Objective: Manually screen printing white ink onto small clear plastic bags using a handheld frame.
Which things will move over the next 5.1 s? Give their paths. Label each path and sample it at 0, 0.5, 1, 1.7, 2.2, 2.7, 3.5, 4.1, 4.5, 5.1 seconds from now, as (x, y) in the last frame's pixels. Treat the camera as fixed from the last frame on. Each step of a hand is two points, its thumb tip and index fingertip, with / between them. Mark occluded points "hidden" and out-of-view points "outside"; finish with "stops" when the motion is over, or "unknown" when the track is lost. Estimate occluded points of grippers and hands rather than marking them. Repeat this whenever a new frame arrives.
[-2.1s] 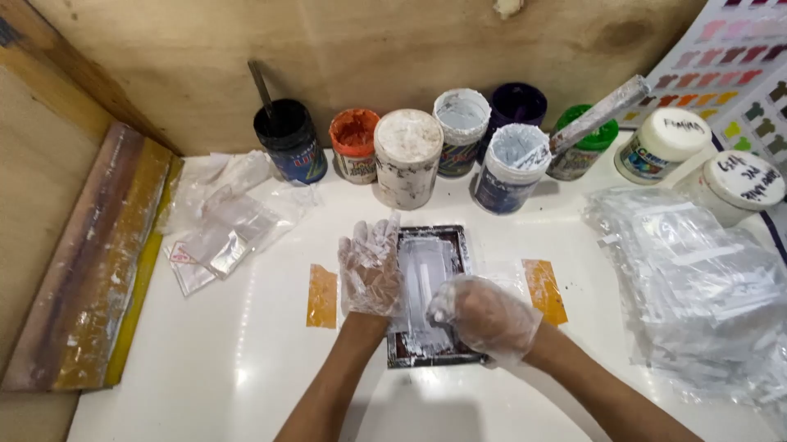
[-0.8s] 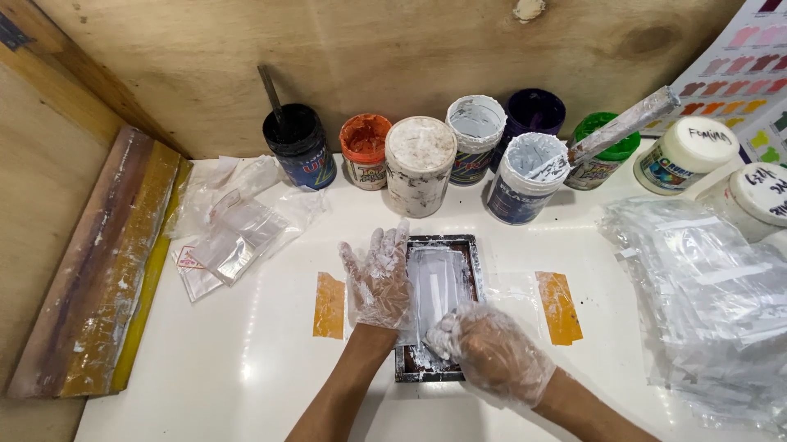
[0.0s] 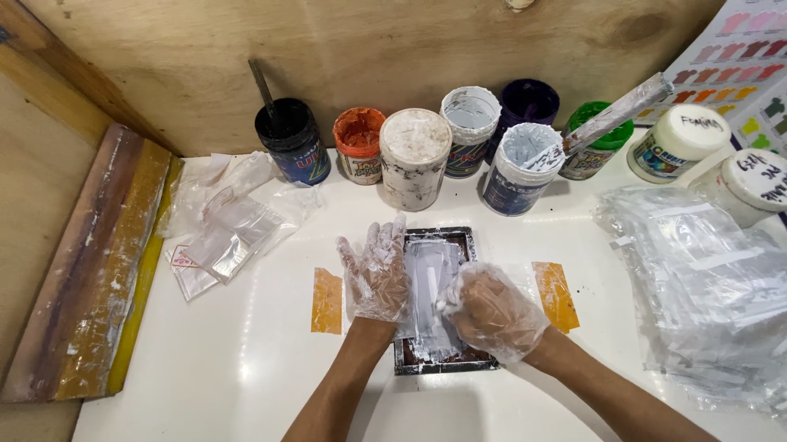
small screen printing frame: (440, 300) (440, 300) (440, 300) (440, 300) (440, 301) (437, 296) (338, 258) (340, 256) (334, 259) (355, 274)
small ink-covered squeegee: (448, 304) (434, 262) (444, 333) (487, 233) (492, 225) (489, 222) (497, 222) (518, 208) (540, 202) (550, 210)
left hand: (399, 264)/(401, 225) (397, 264)/(400, 226) (392, 263)/(399, 222) (405, 261)/(394, 226) (359, 274)/(356, 243) (412, 284)/(394, 278) (299, 230)/(286, 226) (301, 234)/(294, 233) (310, 232)/(298, 228) (350, 237)/(338, 230)
right hand: (465, 293)/(479, 302) (442, 275)/(445, 282) (463, 336)/(452, 330) (483, 225)/(483, 223) (477, 222)/(491, 215) (494, 220)/(493, 225) (508, 215)/(496, 211) (528, 195)/(513, 194) (548, 191)/(532, 187) (555, 197)/(540, 204)

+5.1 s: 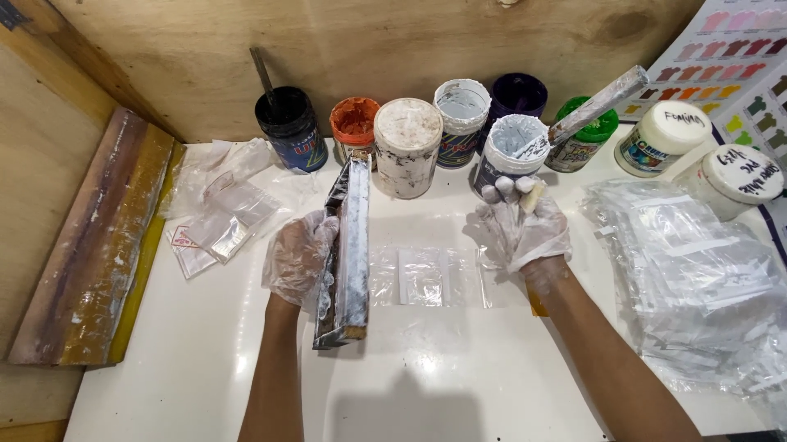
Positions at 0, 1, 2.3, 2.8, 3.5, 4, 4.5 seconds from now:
small screen printing frame: (346, 253) (402, 300) (383, 307) (348, 293) (329, 269) (466, 279) (471, 276)
small ink-covered squeegee: (532, 196) (528, 199) (616, 189) hidden hidden (522, 208) (502, 216)
left hand: (342, 219)/(332, 213) (372, 232)/(358, 225) (352, 241)/(339, 235) (324, 232)/(312, 227) (314, 231)/(302, 221) (416, 228)/(402, 210) (418, 248)/(409, 242)
right hand: (538, 184)/(523, 190) (539, 181)/(525, 190) (631, 175)/(620, 178) (550, 192)/(539, 191) (507, 220)/(509, 226) (519, 212)/(524, 212) (513, 197)/(526, 188)

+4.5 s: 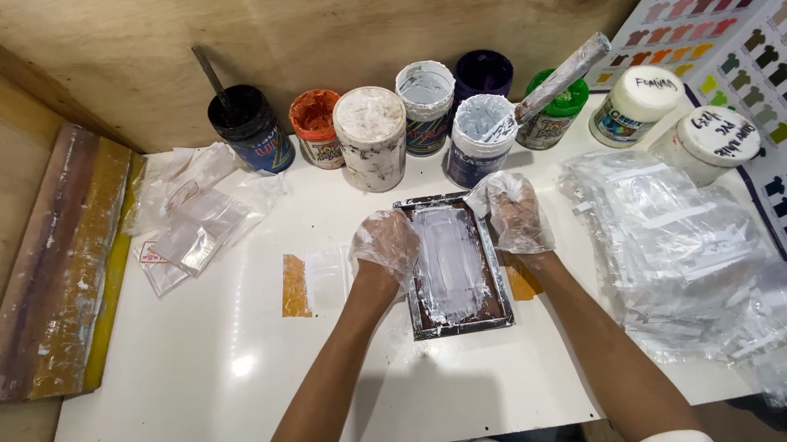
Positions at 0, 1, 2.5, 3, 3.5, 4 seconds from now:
small ink-covered squeegee: (478, 201) (464, 215) (442, 270) (454, 240) (434, 231) (443, 268)
left hand: (396, 242)/(388, 236) (404, 248)/(397, 246) (387, 253)/(392, 236) (395, 248)/(394, 247) (397, 247)/(395, 248) (394, 251)/(393, 254)
right hand: (488, 182)/(501, 171) (460, 214)/(469, 211) (439, 287)/(451, 290) (462, 243)/(459, 252) (449, 257)/(450, 260) (459, 278)/(465, 279)

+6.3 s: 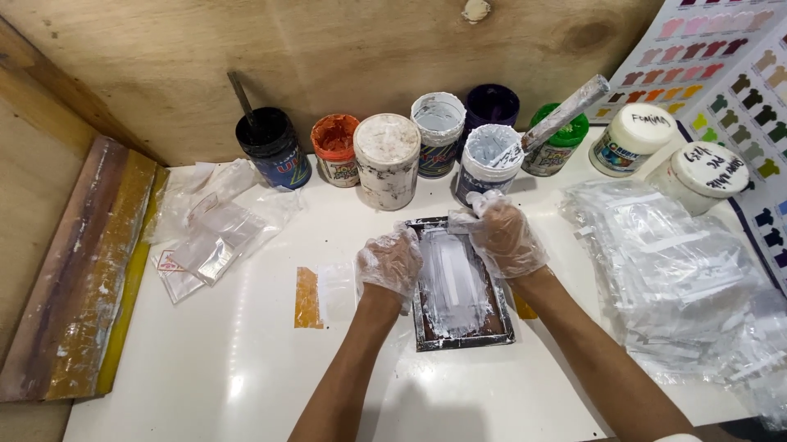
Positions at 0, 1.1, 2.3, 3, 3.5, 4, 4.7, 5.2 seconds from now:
small screen printing frame: (457, 282) (456, 278) (473, 356) (441, 395) (443, 387) stops
small ink-covered squeegee: (464, 221) (464, 221) (430, 281) (382, 356) (392, 351) stops
strip of small clear plastic bags: (339, 292) (339, 292) (339, 292) (339, 292) (339, 292) (406, 283) (406, 281) (400, 282)
left hand: (398, 271)/(398, 247) (378, 267)/(378, 231) (329, 303)/(318, 260) (373, 264)/(362, 255) (373, 264)/(366, 261) (367, 263)/(362, 262) (387, 244)/(389, 228) (383, 222)/(382, 205)
right hand: (456, 213)/(468, 199) (475, 235)/(498, 240) (456, 288)/(470, 297) (400, 338)/(393, 328) (449, 250)/(455, 231) (465, 241)/(461, 228) (456, 282)/(451, 253) (452, 308)/(434, 311)

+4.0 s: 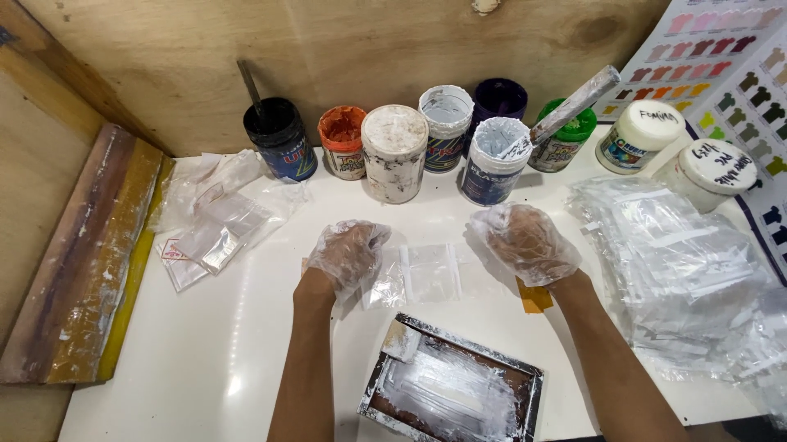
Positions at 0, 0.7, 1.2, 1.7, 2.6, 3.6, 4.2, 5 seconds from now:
strip of small clear plastic bags: (416, 274) (419, 270) (415, 268) (412, 273) (420, 256) (635, 222) (722, 237) (696, 251)
left hand: (378, 251)/(373, 251) (398, 234)/(401, 218) (396, 210)/(395, 193) (362, 233)/(366, 226) (394, 212)/(408, 186) (575, 270)/(541, 226) (688, 298)/(648, 250) (708, 310)/(645, 294)
right hand: (477, 232)/(472, 220) (468, 272)/(464, 244) (462, 300)/(443, 303) (502, 265)/(476, 247) (506, 326)/(464, 332) (661, 153)/(600, 134) (749, 119)/(728, 104) (699, 134)/(704, 144)

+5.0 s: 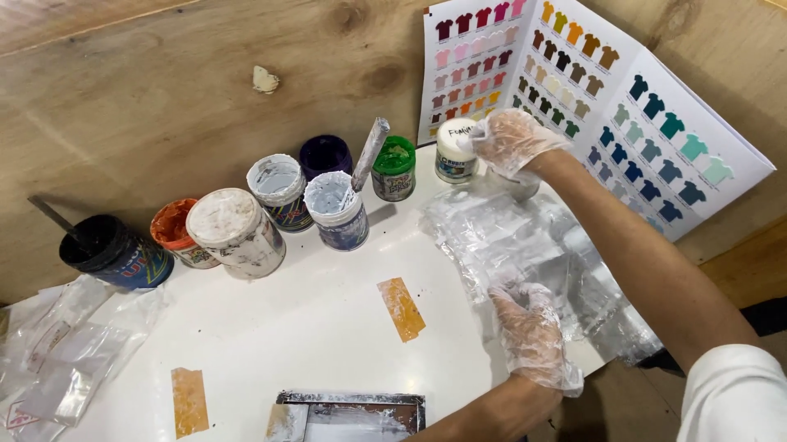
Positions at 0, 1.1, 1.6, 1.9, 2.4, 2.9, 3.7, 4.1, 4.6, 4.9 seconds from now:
left hand: (529, 285)/(491, 284) (270, 325)/(273, 345) (230, 321)/(221, 332) (271, 312)/(272, 306) (280, 323)/(271, 333) (273, 302)/(286, 301) (266, 313)/(275, 317) (262, 309)/(269, 315) (261, 319)/(262, 311) (184, 317)/(202, 309)
right hand: (479, 141)/(487, 147) (374, 236)/(353, 201) (276, 268)/(272, 227) (282, 287)/(277, 260) (317, 251)/(342, 280) (297, 275)/(303, 287) (312, 274)/(335, 287) (305, 280)/(326, 290) (249, 337)/(224, 299) (229, 261)/(211, 256)

